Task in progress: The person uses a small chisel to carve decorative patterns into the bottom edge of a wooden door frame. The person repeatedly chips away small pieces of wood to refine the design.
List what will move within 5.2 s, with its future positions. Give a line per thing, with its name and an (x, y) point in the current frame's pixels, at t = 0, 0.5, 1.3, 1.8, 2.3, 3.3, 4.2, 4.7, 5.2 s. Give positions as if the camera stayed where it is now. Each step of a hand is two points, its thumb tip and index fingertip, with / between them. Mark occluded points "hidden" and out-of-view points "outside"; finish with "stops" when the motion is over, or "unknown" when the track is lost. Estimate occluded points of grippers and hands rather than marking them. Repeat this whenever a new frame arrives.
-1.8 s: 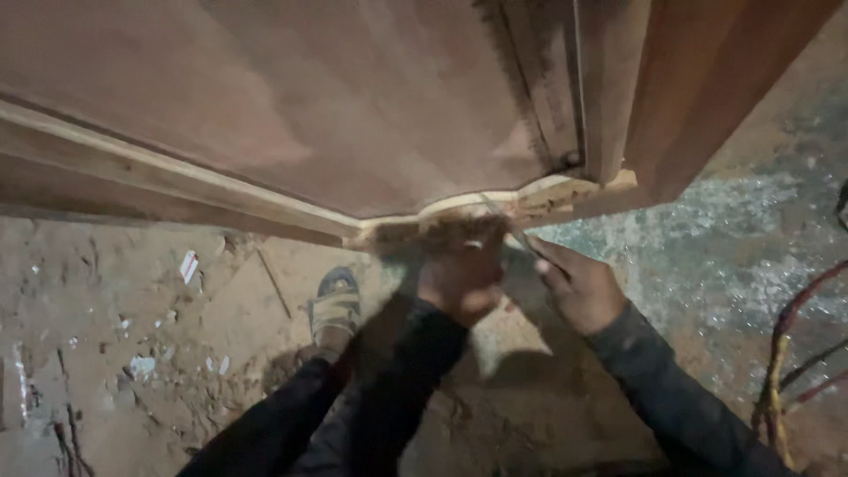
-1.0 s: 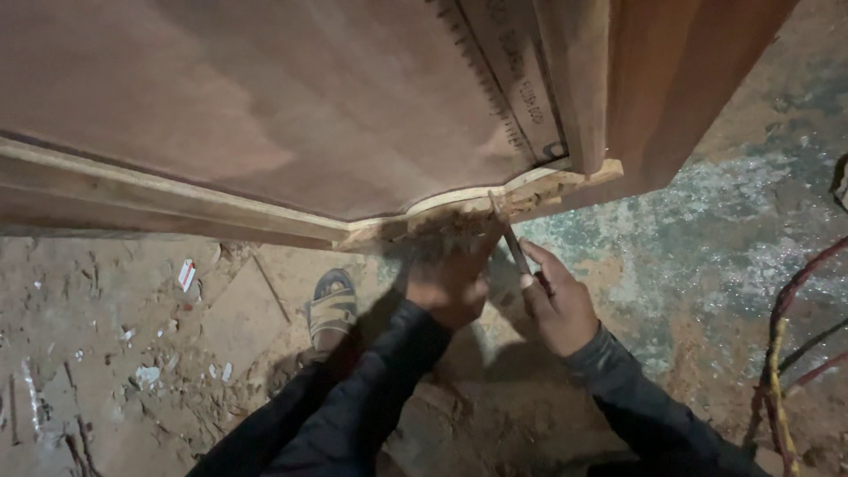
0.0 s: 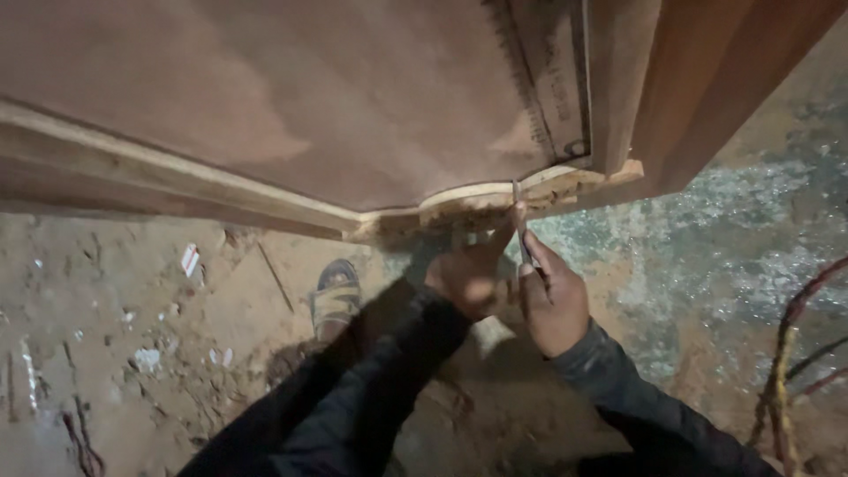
small metal chisel with dark handle: (522, 231) (527, 251) (525, 236) (524, 241) (526, 239) (515, 248) (514, 232) (512, 243) (506, 219)
left hand: (521, 290)/(519, 220) (517, 294)/(508, 217) (495, 290)/(514, 222) (508, 298)/(507, 215) (491, 305)/(503, 223) (490, 279)/(505, 201) (491, 294)/(496, 216) (490, 294)/(491, 222) (485, 296)/(487, 217)
right hand: (533, 286)/(534, 253) (533, 279)/(536, 248) (537, 277)/(534, 248) (536, 275)/(536, 246) (535, 273)/(534, 248) (530, 267)/(528, 238) (528, 265)/(524, 237) (526, 259)/(524, 233) (524, 265)/(519, 239)

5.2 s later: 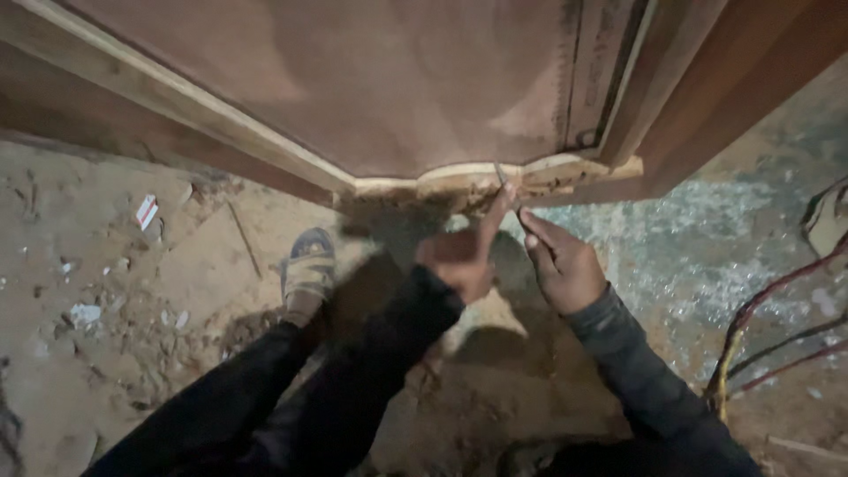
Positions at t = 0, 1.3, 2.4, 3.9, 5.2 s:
small metal chisel with dark handle: (515, 208) (519, 235) (525, 232) (524, 226) (519, 210)
left hand: (484, 282)/(497, 204) (497, 277)/(499, 201) (508, 272)/(517, 207) (504, 280)/(505, 199) (503, 285)/(498, 209)

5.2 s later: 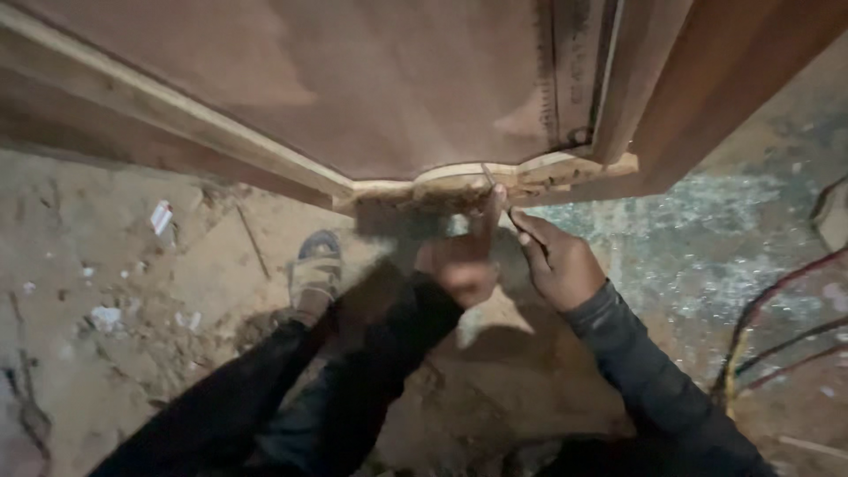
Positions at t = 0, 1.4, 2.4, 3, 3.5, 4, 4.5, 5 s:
small metal chisel with dark handle: (509, 209) (518, 266) (517, 275) (508, 268) (519, 275) (501, 267) (493, 267) (505, 256)
left hand: (496, 284)/(487, 209) (465, 284)/(444, 220) (371, 290)/(359, 270) (361, 287)/(360, 274) (344, 287)/(353, 274) (333, 280)/(349, 263) (349, 271)/(363, 254) (527, 321)/(540, 286)
right hand: (526, 254)/(520, 229) (538, 299)/(529, 260) (531, 308)/(526, 272) (527, 309)/(516, 272) (524, 309)/(522, 270) (516, 308)/(516, 272) (509, 309)/(509, 271) (514, 310)/(520, 249)

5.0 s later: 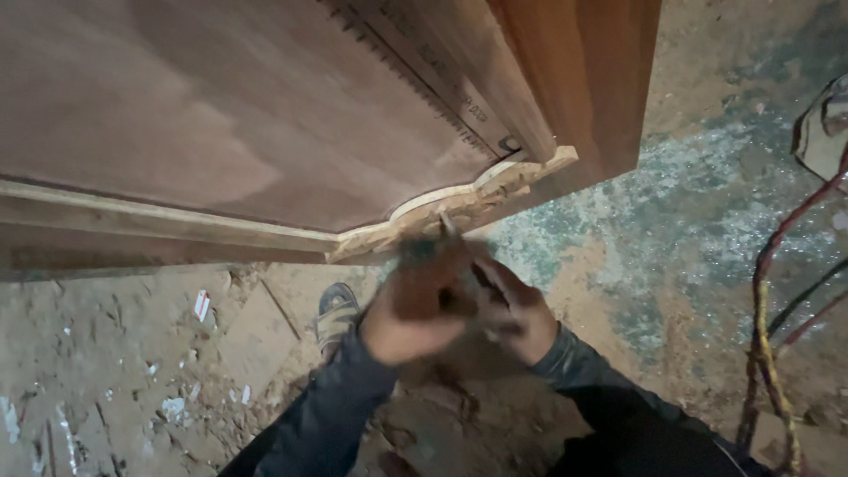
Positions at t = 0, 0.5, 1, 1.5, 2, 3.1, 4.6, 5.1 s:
small metal chisel with dark handle: (470, 260) (467, 235) (487, 241) (495, 238) (498, 245) (459, 232) (496, 243) (486, 219)
left hand: (481, 317)/(489, 282) (434, 274)/(457, 218) (453, 260)/(490, 205) (444, 270)/(475, 226) (443, 266)/(464, 221) (438, 250)/(461, 198) (457, 270)/(480, 220) (460, 260)/(480, 211)
right hand: (491, 308)/(481, 250) (498, 299)/(478, 242) (505, 268)/(494, 237) (508, 263)/(499, 233) (502, 264)/(493, 234) (499, 267)/(485, 236) (509, 267)/(495, 235) (502, 282)/(496, 232)

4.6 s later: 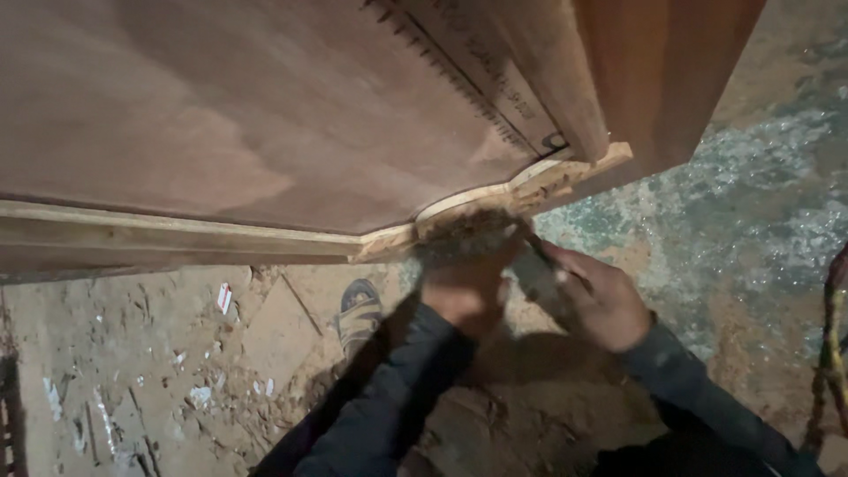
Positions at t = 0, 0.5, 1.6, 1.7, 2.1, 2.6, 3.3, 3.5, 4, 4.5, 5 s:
small metal chisel with dark handle: (535, 244) (523, 216) (544, 236) (529, 231) (531, 226) (505, 222) (537, 241) (504, 230) (503, 235) (523, 239) (541, 239)
left hand: (491, 271)/(518, 219) (495, 261)/(518, 209) (489, 268)/(517, 214) (490, 271)/(511, 215) (489, 270)/(513, 214) (491, 260)/(512, 205) (490, 265)/(516, 215) (490, 263)/(504, 203) (487, 269)/(504, 212) (491, 268)/(511, 214) (489, 278)/(506, 224)
right hand: (548, 269)/(534, 235) (538, 283)/(531, 229) (552, 262)/(541, 229) (546, 274)/(538, 236) (559, 273)/(534, 232) (549, 282)/(530, 240) (544, 261)/(528, 227) (548, 290)/(524, 238) (543, 278)/(528, 241) (554, 270)/(532, 241) (549, 263)/(533, 225)

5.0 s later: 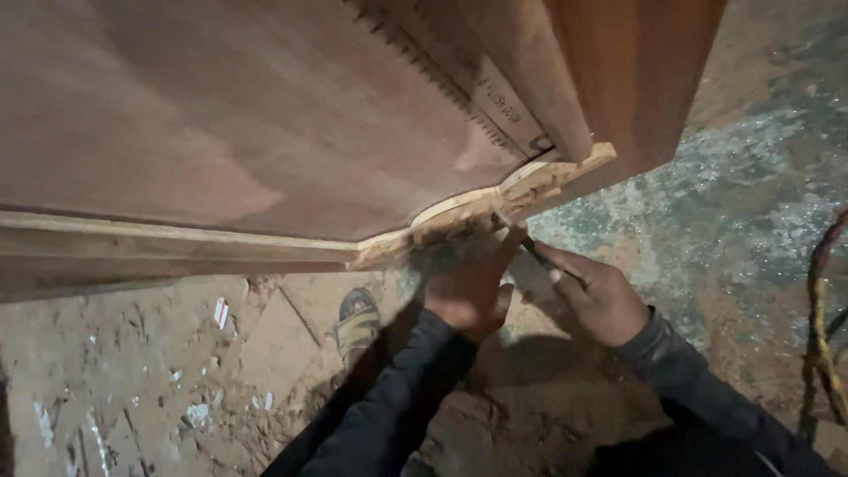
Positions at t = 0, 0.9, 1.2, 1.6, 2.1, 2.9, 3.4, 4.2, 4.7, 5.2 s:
small metal chisel with dark handle: (530, 245) (520, 225) (528, 249) (518, 239) (512, 242) (533, 241) (506, 229) (500, 229) (497, 241) (520, 245)
left hand: (481, 285)/(496, 231) (496, 281)/(513, 216) (500, 287)/(510, 220) (495, 294)/(507, 225) (492, 295)/(500, 217) (489, 285)/(514, 229) (478, 248)/(515, 207) (475, 249)/(504, 214) (472, 254)/(501, 216) (469, 277)/(497, 234)
right hand: (539, 268)/(522, 232) (545, 276)/(527, 243) (540, 275)/(526, 243) (538, 284)/(525, 238) (527, 292)/(521, 243) (544, 272)/(536, 239) (546, 278)/(528, 239) (544, 276)/(527, 237) (532, 279)/(519, 248) (535, 273)/(520, 246)

